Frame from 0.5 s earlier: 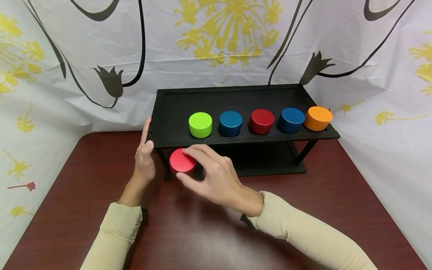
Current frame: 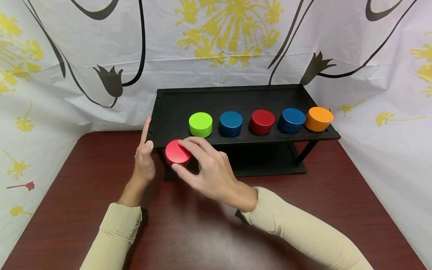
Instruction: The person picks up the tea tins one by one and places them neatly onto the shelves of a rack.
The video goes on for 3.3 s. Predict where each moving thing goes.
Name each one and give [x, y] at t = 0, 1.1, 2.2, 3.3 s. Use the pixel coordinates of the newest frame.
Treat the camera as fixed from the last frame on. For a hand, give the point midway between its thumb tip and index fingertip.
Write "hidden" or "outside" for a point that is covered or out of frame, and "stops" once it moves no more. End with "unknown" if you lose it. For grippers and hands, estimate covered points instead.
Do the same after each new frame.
red round tea tin: [177, 153] [165, 133] [162, 127] [162, 126]
right hand: [180, 155] [168, 135] [164, 126] [163, 125]

